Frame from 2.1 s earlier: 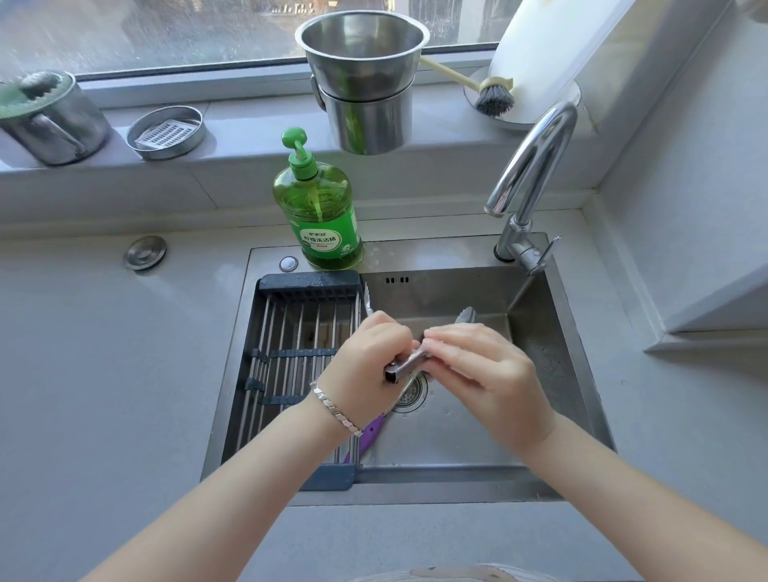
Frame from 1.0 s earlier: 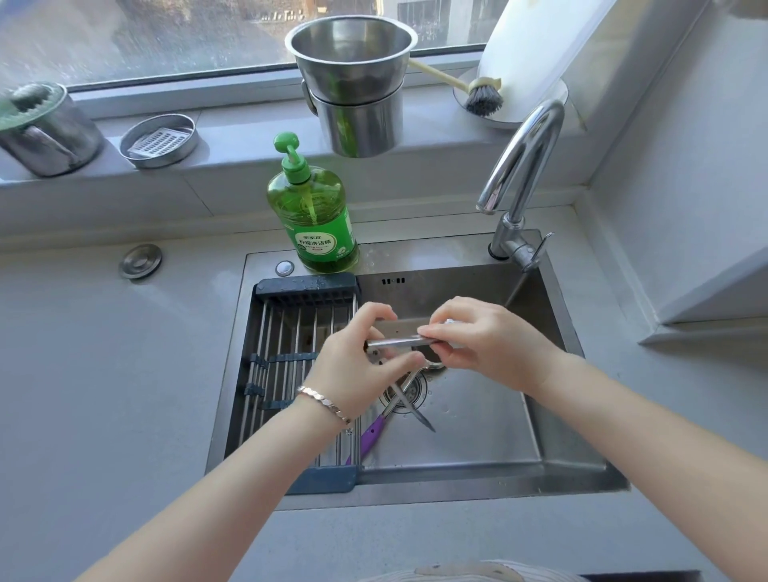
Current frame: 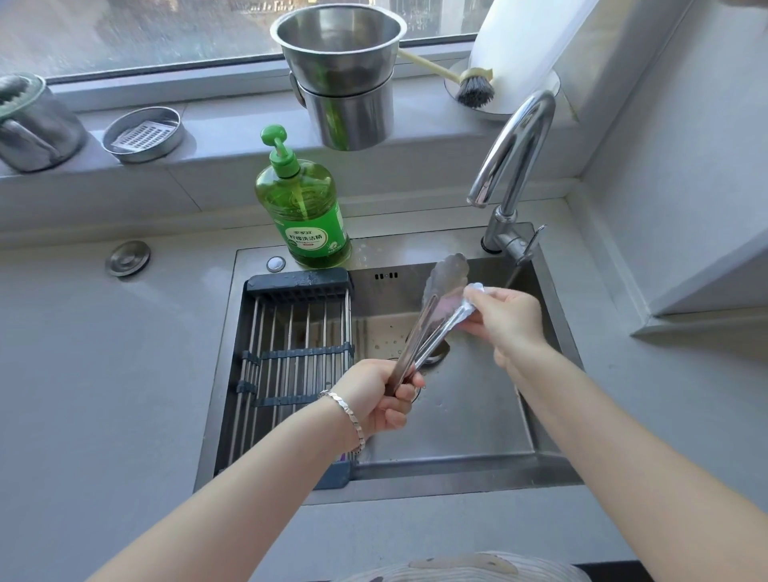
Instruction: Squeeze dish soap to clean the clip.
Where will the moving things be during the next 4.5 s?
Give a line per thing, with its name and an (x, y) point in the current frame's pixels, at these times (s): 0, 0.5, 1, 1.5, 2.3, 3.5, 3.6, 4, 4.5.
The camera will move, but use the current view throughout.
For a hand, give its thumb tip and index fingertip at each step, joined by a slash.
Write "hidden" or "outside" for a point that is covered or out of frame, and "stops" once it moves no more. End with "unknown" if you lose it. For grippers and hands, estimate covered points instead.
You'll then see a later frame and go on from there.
metal tongs: (432, 326) (422, 318) (436, 318) (433, 306) (417, 309) (413, 331) (412, 334) (401, 334) (439, 326)
left hand: (411, 372)/(420, 383) (396, 318)/(424, 364) (415, 330)/(432, 359) (408, 321)/(436, 343) (399, 315)/(418, 362) (412, 359)/(400, 387) (410, 362)/(398, 391) (398, 356)/(382, 396) (412, 361)/(392, 400)
right hand: (466, 294)/(458, 300) (467, 305)/(470, 300) (430, 329)/(426, 329) (418, 322)/(414, 324) (405, 370)/(397, 353) (429, 283)/(423, 288) (419, 302)/(422, 302) (502, 273)/(475, 280) (398, 403)/(396, 336)

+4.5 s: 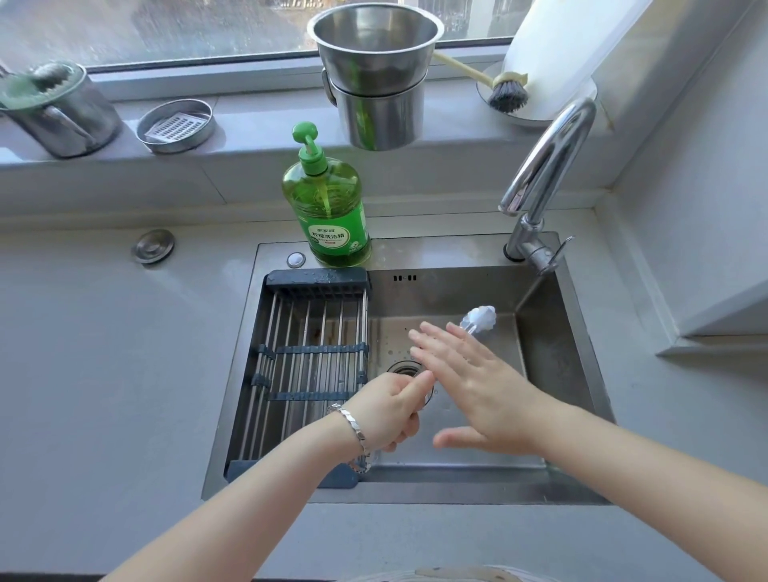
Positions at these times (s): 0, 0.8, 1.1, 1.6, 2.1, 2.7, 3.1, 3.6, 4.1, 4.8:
metal tongs: (462, 334) (365, 280) (341, 283) (345, 262) (346, 262) (414, 309) (441, 323) (441, 333) (463, 330) (460, 336)
left hand: (432, 368)/(411, 406) (362, 293)/(361, 325) (341, 296)/(347, 318) (343, 272)/(348, 300) (345, 270)/(348, 303) (404, 318)/(388, 334) (423, 354)/(408, 343) (439, 342)/(418, 362) (459, 341)/(434, 358) (457, 377)/(451, 374)
right hand: (416, 410)/(416, 341) (346, 166)/(348, 197) (292, 130)/(294, 164) (296, 138)/(293, 152) (295, 128)/(293, 152) (407, 308)/(418, 277) (406, 362)/(415, 307) (428, 351)/(439, 297) (490, 262)/(468, 274) (463, 277)/(448, 306)

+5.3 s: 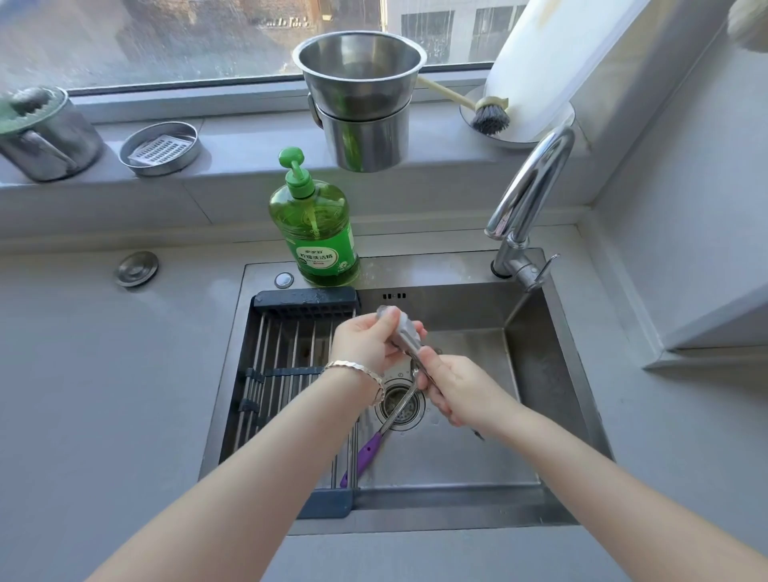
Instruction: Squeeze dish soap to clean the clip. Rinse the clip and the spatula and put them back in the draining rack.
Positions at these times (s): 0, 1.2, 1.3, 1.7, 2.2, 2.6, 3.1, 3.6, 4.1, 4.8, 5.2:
metal tongs: (419, 358) (428, 383) (423, 371) (407, 361) (420, 349) (442, 357) (453, 325) (463, 313) (462, 310) (452, 316) (451, 309)
left hand: (397, 309)/(411, 321) (379, 304)/(391, 311) (369, 300)/(383, 306) (352, 302)/(367, 305) (346, 294)/(364, 295) (376, 296)/(394, 299) (434, 250)/(434, 270) (439, 245)/(424, 266) (431, 247)/(430, 264) (424, 254)/(424, 272) (434, 253)/(403, 272)
right hand: (419, 342)/(422, 387) (403, 353)/(396, 380) (403, 341)/(397, 377) (414, 355)/(420, 397) unknown

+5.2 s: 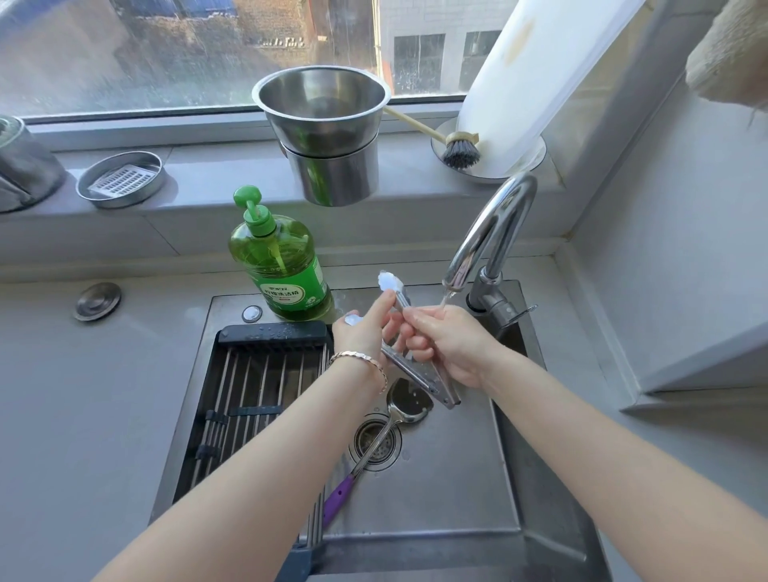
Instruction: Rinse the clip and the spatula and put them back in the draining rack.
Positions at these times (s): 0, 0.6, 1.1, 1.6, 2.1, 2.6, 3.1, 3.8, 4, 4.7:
metal tongs: (414, 358) (405, 330) (386, 323) (412, 328) (451, 357) (434, 347) (379, 325) (372, 334) (372, 335) (379, 349)
left hand: (397, 296)/(369, 312) (367, 285)/(392, 292) (344, 297)/(368, 295) (368, 328)/(375, 342) (408, 283)/(442, 311) (396, 285)/(405, 322) (325, 284)/(335, 313) (338, 305)/(346, 337) (332, 307)/(345, 332) (362, 362)/(373, 377)
right hand: (398, 310)/(387, 324) (403, 330)/(395, 344) (407, 323)/(396, 320) (407, 282)/(388, 304) (405, 302)/(407, 325) (410, 324)/(429, 350) (430, 338)/(418, 330) (424, 307)/(426, 325) (435, 313)/(428, 318) (465, 327)/(465, 325)

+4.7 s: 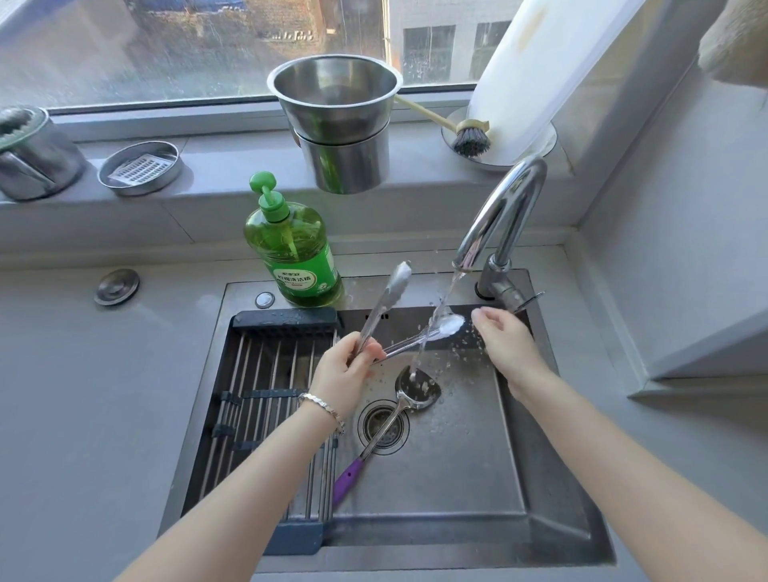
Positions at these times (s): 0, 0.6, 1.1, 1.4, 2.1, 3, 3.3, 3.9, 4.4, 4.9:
metal tongs: (390, 330) (369, 348) (469, 330) (419, 331) (427, 347) (400, 380) (367, 400) (350, 415) (379, 392) (399, 405)
metal spatula with purple handle: (380, 433) (380, 433) (380, 433) (380, 433) (380, 433) (380, 433) (380, 433) (377, 409) (430, 429) (467, 446)
left hand: (373, 343)/(384, 357) (347, 352)/(360, 356) (452, 309)/(465, 346) (406, 312)/(409, 338) (430, 332)/(432, 340) (419, 311)/(421, 335) (378, 347)/(381, 366) (371, 374)/(365, 383) (397, 329)/(398, 353) (372, 330)/(379, 346)
right hand: (474, 310)/(473, 309) (428, 302)/(412, 305) (552, 289)/(531, 298) (502, 286)/(480, 294) (481, 357)/(470, 365) (466, 405)/(464, 409) (429, 431)/(428, 427) (391, 393)/(392, 395) (408, 386)/(410, 387) (381, 332)/(382, 304)

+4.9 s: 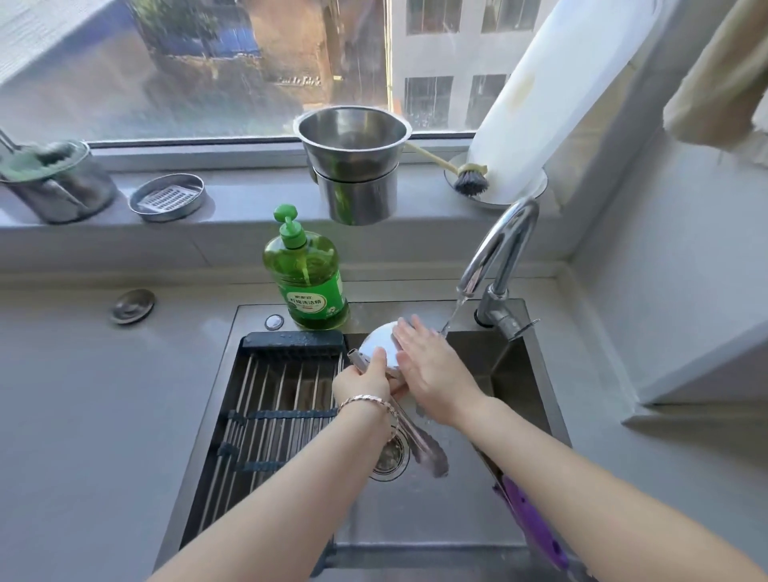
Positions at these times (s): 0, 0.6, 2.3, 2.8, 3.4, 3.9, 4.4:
metal tongs: (406, 420) (400, 415) (308, 367) (289, 377) (271, 387) (292, 391) (359, 389)
metal spatula with purple handle: (474, 444) (478, 446) (384, 340) (369, 351) (353, 349) (368, 364) (431, 370)
left hand: (381, 349)/(388, 364) (386, 342)/(391, 354) (265, 319)/(273, 328) (238, 338)/(245, 343) (218, 352)/(228, 365) (250, 353)/(258, 360) (326, 356)/(334, 355)
right hand: (391, 349)/(390, 325) (395, 353)/(381, 319) (399, 344)/(406, 366) (408, 358)/(439, 387) (441, 359)/(444, 374) (391, 347)/(403, 394) (438, 356)/(436, 387)

